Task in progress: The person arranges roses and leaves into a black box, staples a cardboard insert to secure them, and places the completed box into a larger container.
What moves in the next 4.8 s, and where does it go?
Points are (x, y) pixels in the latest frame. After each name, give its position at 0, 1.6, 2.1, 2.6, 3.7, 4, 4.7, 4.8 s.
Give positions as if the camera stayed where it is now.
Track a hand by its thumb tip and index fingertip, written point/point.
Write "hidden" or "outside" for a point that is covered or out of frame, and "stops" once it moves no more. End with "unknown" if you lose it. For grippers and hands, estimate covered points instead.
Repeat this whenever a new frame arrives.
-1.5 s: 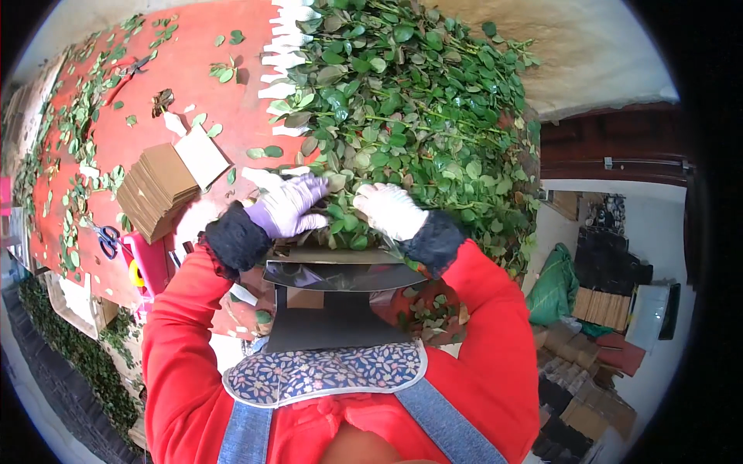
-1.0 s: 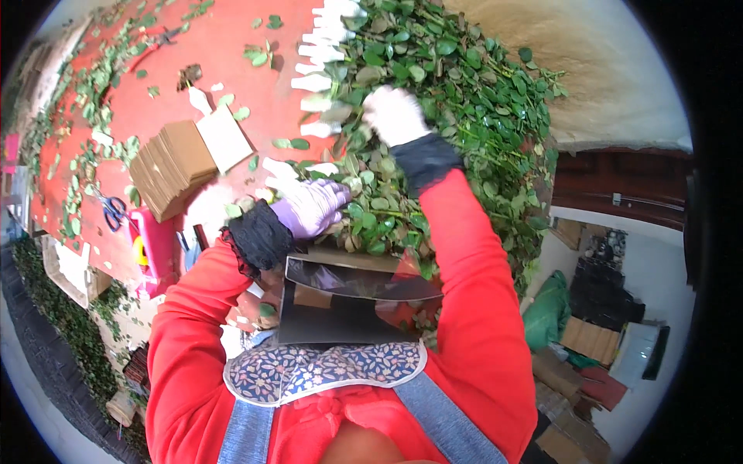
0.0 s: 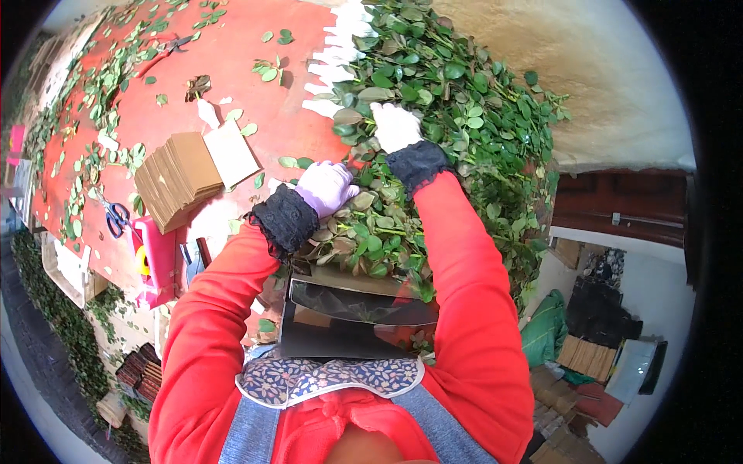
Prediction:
bunch of pink roses: (377, 133) (362, 143) (393, 99) (440, 118) (604, 234) (612, 287) (615, 261) (614, 272)
long-stemmed rose with sleeved bud: hidden hidden hidden hidden (413, 165) (414, 167) (406, 144) (393, 129)
left hand: (353, 191)/(342, 184) (345, 196)/(339, 184) (348, 198)/(344, 181) (350, 196)/(348, 184) (345, 162)/(351, 142) (341, 156)/(348, 139) (343, 139)/(342, 133) (328, 122)/(327, 120)
right hand: (380, 125)/(376, 107) (373, 142)/(367, 126) (405, 103)/(408, 88) (459, 124)/(449, 116) (629, 242)/(632, 217) (649, 313)/(657, 297) (642, 265)/(650, 255) (638, 281)/(647, 272)

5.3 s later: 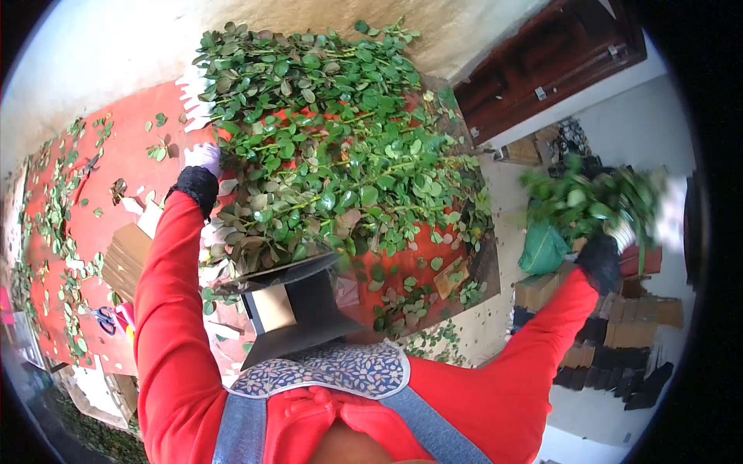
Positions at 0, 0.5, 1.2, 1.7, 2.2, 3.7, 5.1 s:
bunch of pink roses: (604, 203) (378, 188) (335, 207) (326, 209) (315, 207) (306, 266) (311, 261)
long-stemmed rose with sleeved bud: (273, 142) (222, 178) (222, 178) (222, 178) (222, 178) hidden hidden
white foam net sleeve: hidden (332, 158) (195, 230) hidden hidden hidden hidden
white foam net sleeve: hidden (376, 152) (317, 182) (242, 275) (262, 307) hidden hidden
white foam net sleeve: hidden (334, 201) (293, 225) (291, 224) (270, 276) hidden hidden
white foam net sleeve: hidden (379, 198) (332, 219) (327, 218) (315, 215) hidden hidden
left hand: (210, 158)/(211, 156) (290, 223)/(274, 220) (173, 218)/(179, 209) (229, 258)/(218, 230) (247, 298)/(241, 265) (217, 391)/(213, 391) (272, 304)/(270, 277)
right hand: (580, 175)/(586, 154) (398, 197)/(382, 168) (340, 196)/(324, 192) (341, 201)/(329, 196) (342, 214)/(339, 205) (305, 272)/(299, 264) (330, 255)/(319, 244)

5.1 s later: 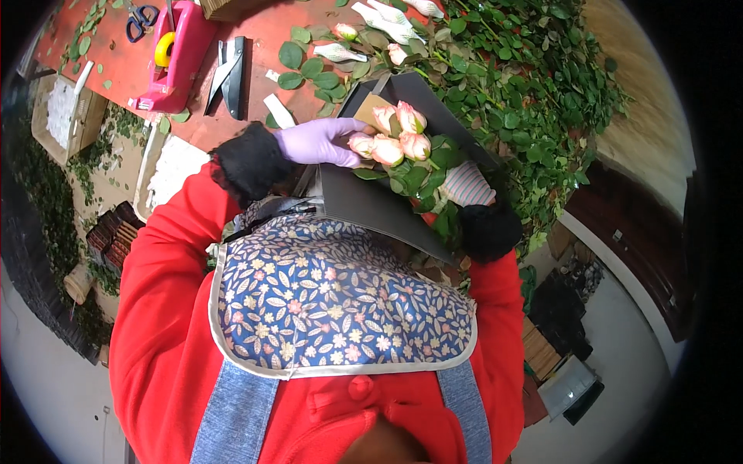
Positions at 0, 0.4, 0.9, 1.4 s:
bunch of pink roses: (406, 153) (442, 194) (412, 178) (396, 158)
left hand: (356, 158)/(375, 132) (359, 140)/(376, 129) (349, 156)/(365, 156) (351, 152)/(372, 109)
right hand: (429, 168)/(428, 149) (457, 199)/(455, 193) (430, 202)/(432, 195) (407, 182)/(410, 170)

